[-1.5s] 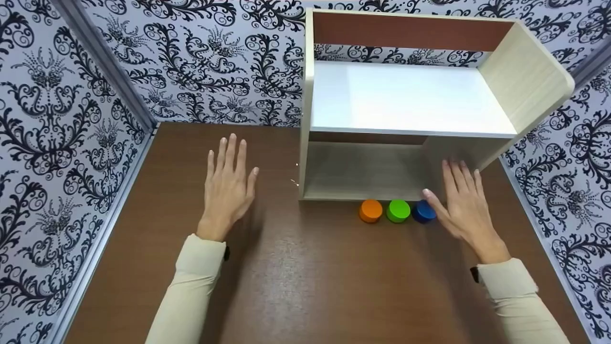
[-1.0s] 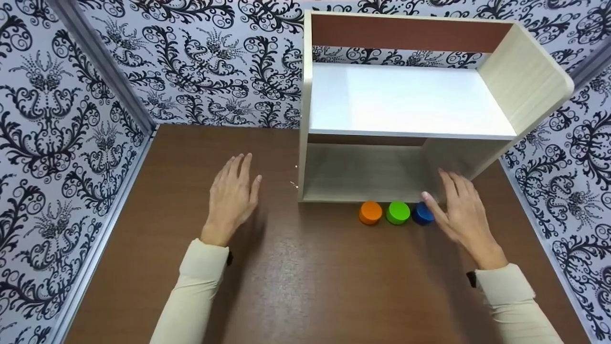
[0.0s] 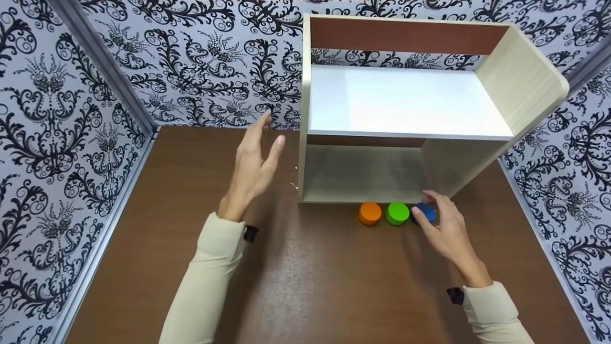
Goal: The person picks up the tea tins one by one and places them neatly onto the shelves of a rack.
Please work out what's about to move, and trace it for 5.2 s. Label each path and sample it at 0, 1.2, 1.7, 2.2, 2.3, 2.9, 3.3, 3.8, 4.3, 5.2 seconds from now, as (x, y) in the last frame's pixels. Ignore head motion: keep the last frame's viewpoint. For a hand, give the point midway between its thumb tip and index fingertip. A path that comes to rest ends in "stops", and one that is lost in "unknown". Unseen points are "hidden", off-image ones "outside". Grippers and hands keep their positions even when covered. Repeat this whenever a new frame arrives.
left hand: (277, 126) (317, 74) stops
right hand: (421, 204) (408, 220) (418, 219) (431, 219) (431, 218) (430, 216) (427, 215) (423, 214) (422, 215) (428, 215)

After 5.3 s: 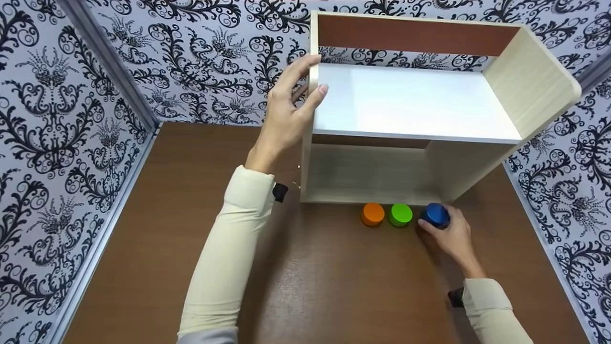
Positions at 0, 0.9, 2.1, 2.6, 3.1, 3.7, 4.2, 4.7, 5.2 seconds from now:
blue tea tin: (434, 216) (452, 202) (485, 166) (497, 140) (500, 113) (488, 102) (480, 100) (459, 95) (434, 89)
right hand: (432, 217) (447, 204) (475, 168) (487, 142) (491, 118) (480, 104) (477, 100) (454, 94) (428, 91)

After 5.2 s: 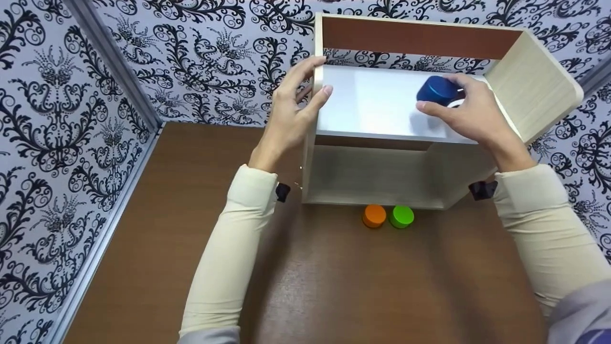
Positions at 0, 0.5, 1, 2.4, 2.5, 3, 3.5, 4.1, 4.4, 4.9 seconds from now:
blue tea tin: (437, 92) (420, 88) (397, 89) (366, 100) stops
right hand: (431, 93) (414, 89) (389, 92) (360, 104) (358, 104) (358, 105) (358, 103) (366, 100) (376, 100) (393, 112)

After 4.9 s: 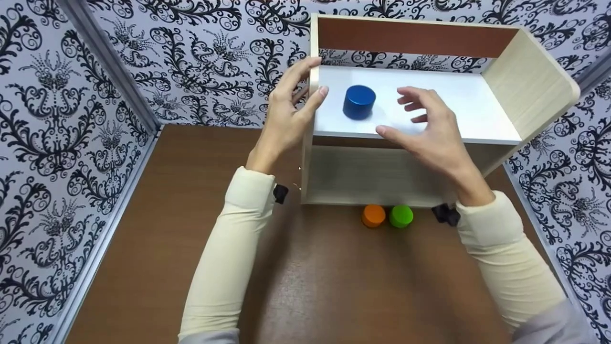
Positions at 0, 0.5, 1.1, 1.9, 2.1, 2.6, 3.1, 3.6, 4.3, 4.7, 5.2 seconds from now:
right hand: (389, 112) (405, 132) (418, 158) (415, 185) (414, 190) (414, 204) (412, 219) (413, 230) (403, 222) (400, 217) (398, 215)

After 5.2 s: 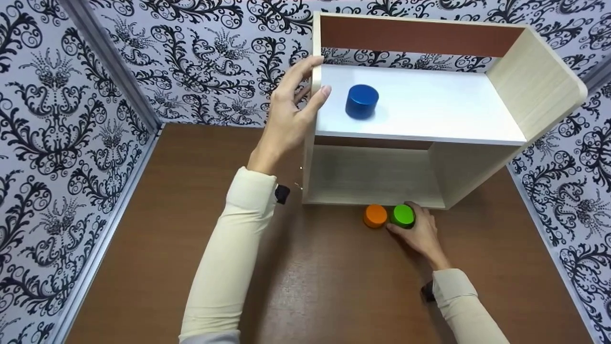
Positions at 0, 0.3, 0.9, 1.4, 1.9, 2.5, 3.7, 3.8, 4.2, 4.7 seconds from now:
green tea tin: (403, 216) (403, 216) (404, 218) (409, 218) (416, 212) (429, 200) (452, 157) (454, 152) (454, 131) (441, 114)
right hand: (400, 216) (399, 217) (401, 220) (406, 220) (412, 214) (422, 202) (445, 158) (445, 153) (446, 133) (432, 116)

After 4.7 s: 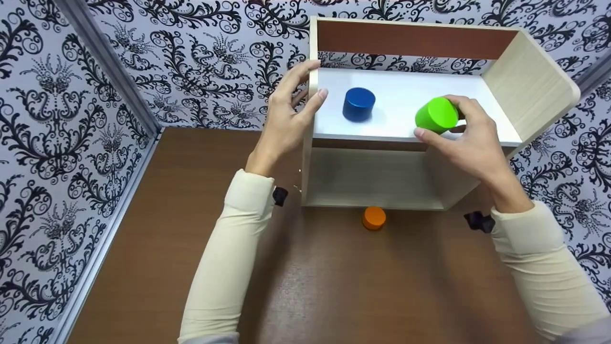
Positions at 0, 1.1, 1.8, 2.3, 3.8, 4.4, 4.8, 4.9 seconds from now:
green tea tin: (436, 116) (422, 107) (417, 108) stops
right hand: (428, 118) (416, 109) (413, 112) (413, 110) (431, 108) (448, 124) (449, 146) (449, 150)

